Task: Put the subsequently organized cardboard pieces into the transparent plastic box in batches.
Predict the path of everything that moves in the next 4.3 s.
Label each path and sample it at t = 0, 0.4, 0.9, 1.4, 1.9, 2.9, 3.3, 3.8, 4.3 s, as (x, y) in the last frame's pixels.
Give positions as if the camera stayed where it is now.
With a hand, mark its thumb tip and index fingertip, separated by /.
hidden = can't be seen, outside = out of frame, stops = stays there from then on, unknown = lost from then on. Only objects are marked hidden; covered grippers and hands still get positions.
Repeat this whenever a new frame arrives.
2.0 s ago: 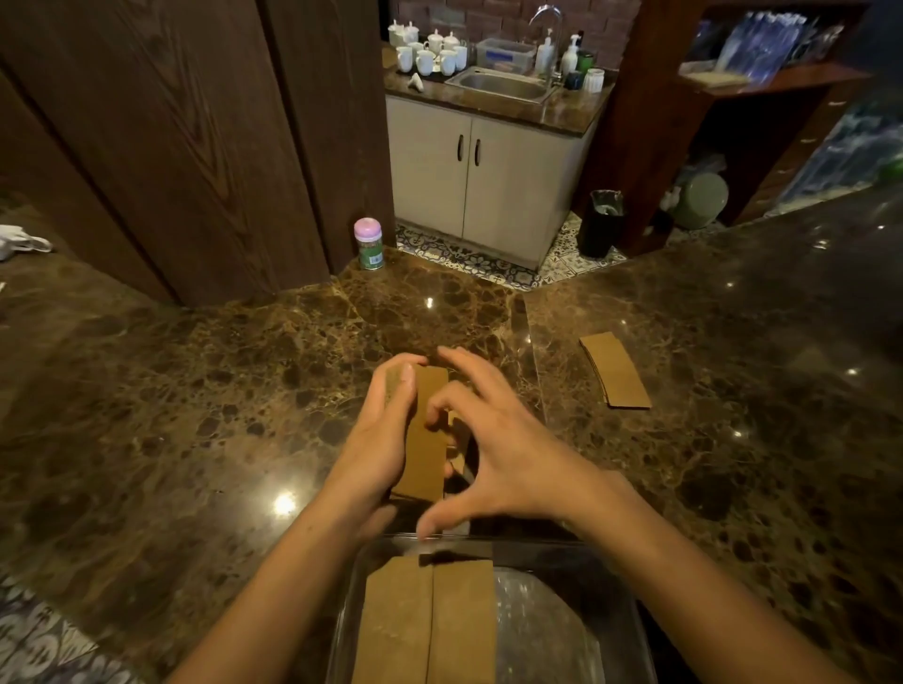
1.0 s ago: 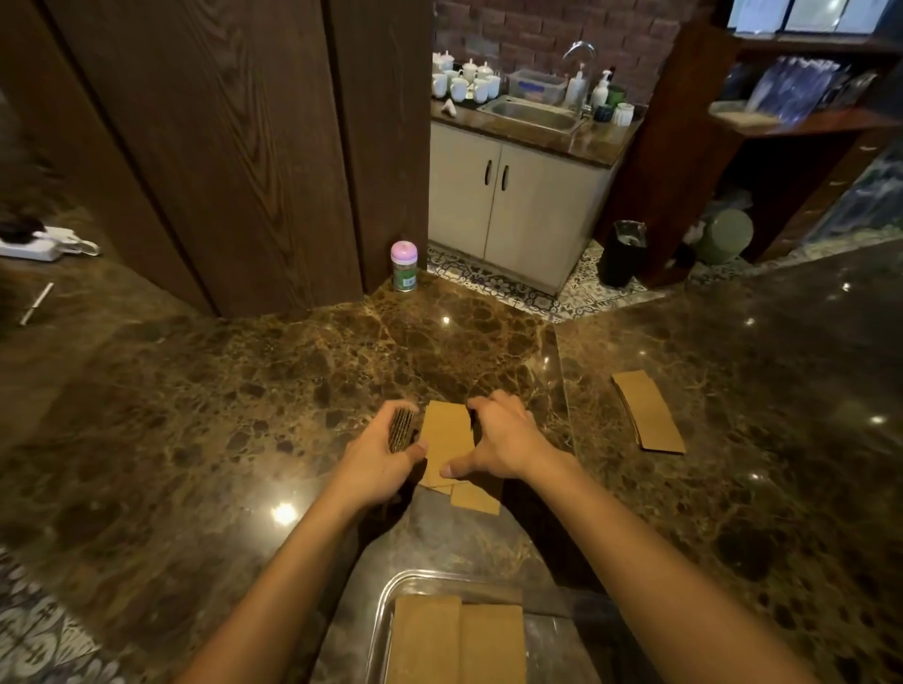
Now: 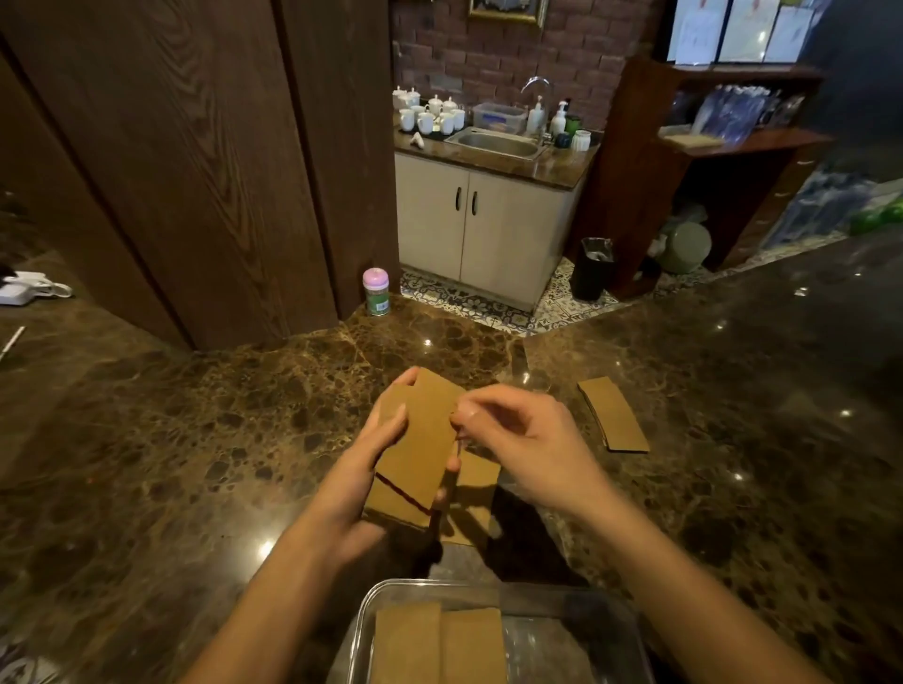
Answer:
thick stack of brown cardboard pieces: (399, 487) (446, 478) (467, 566) (561, 682) outside outside outside outside outside
brown cardboard piece: (422, 439) (454, 466) (480, 553) hidden hidden hidden hidden hidden hidden
left hand: (409, 409)/(424, 373) (448, 412)/(485, 394) (485, 477)/(508, 434) (491, 611)/(496, 569) outside outside outside outside (455, 476)/(415, 454)
right hand: (460, 410)/(450, 407) (430, 555)/(459, 457) outside/(483, 519) outside/(542, 635) outside/(512, 663) outside/(519, 656) outside/(523, 653) outside/(518, 650) (451, 475)/(481, 475)

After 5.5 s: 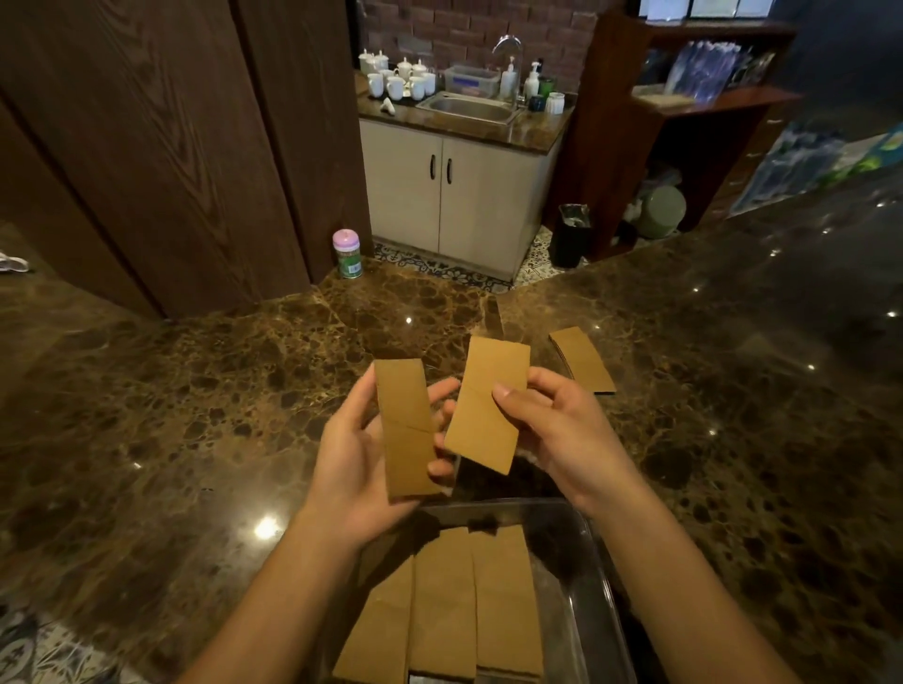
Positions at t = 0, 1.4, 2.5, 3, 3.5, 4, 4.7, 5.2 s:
brown cardboard piece: (487, 403) (476, 522) (441, 586) (441, 578) stops
thin stack of curved cardboard pieces: (583, 360) (583, 360) (583, 360) (583, 360) (573, 343) (563, 375) (573, 408) (536, 515)
left hand: (385, 367)/(459, 388) (401, 424)/(446, 405) outside/(383, 663) (434, 653)/(394, 618) (493, 406)/(479, 389) (556, 342)/(555, 365) (572, 364)/(569, 335) (515, 435)/(537, 401)
right hand: (499, 389)/(491, 367) (487, 660)/(463, 499) (444, 678)/(431, 558) (512, 401)/(528, 378) (552, 357)/(593, 339) (547, 348)/(567, 357) (575, 492)/(566, 389) (541, 606)/(516, 469)

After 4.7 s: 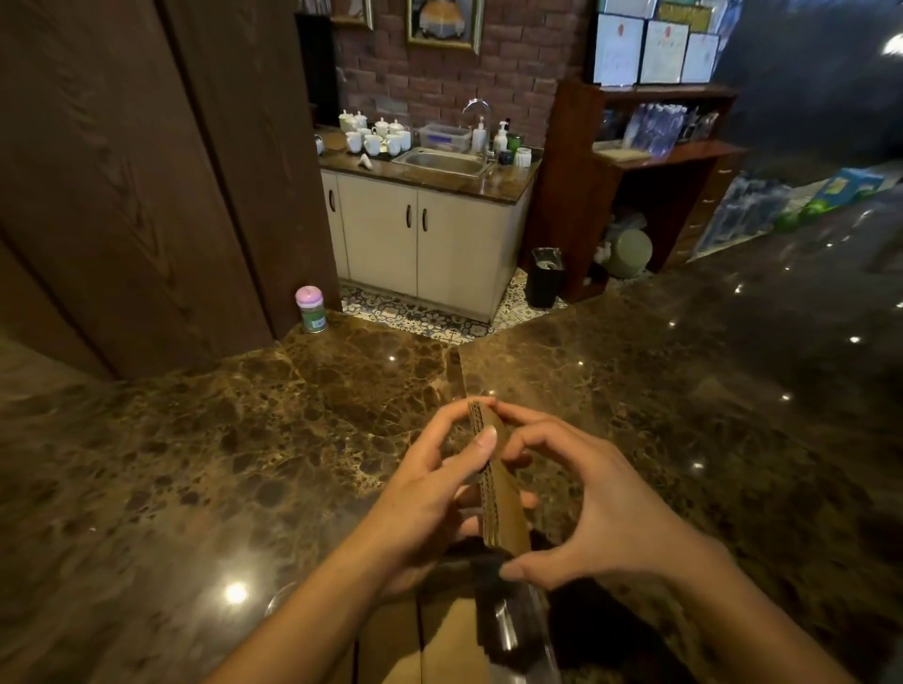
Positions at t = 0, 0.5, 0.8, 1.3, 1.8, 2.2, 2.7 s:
thin stack of curved cardboard pieces: (498, 479) (446, 605) (415, 639) outside outside (444, 679) outside
left hand: (498, 433)/(499, 401) (431, 515)/(459, 476) (396, 557)/(404, 479) outside outside/(377, 675) outside (414, 528)/(374, 489)
right hand: (502, 568)/(495, 457) outside/(433, 551) outside/(408, 595) outside/(434, 640) outside/(421, 627) outside/(424, 626) (414, 501)/(419, 509)

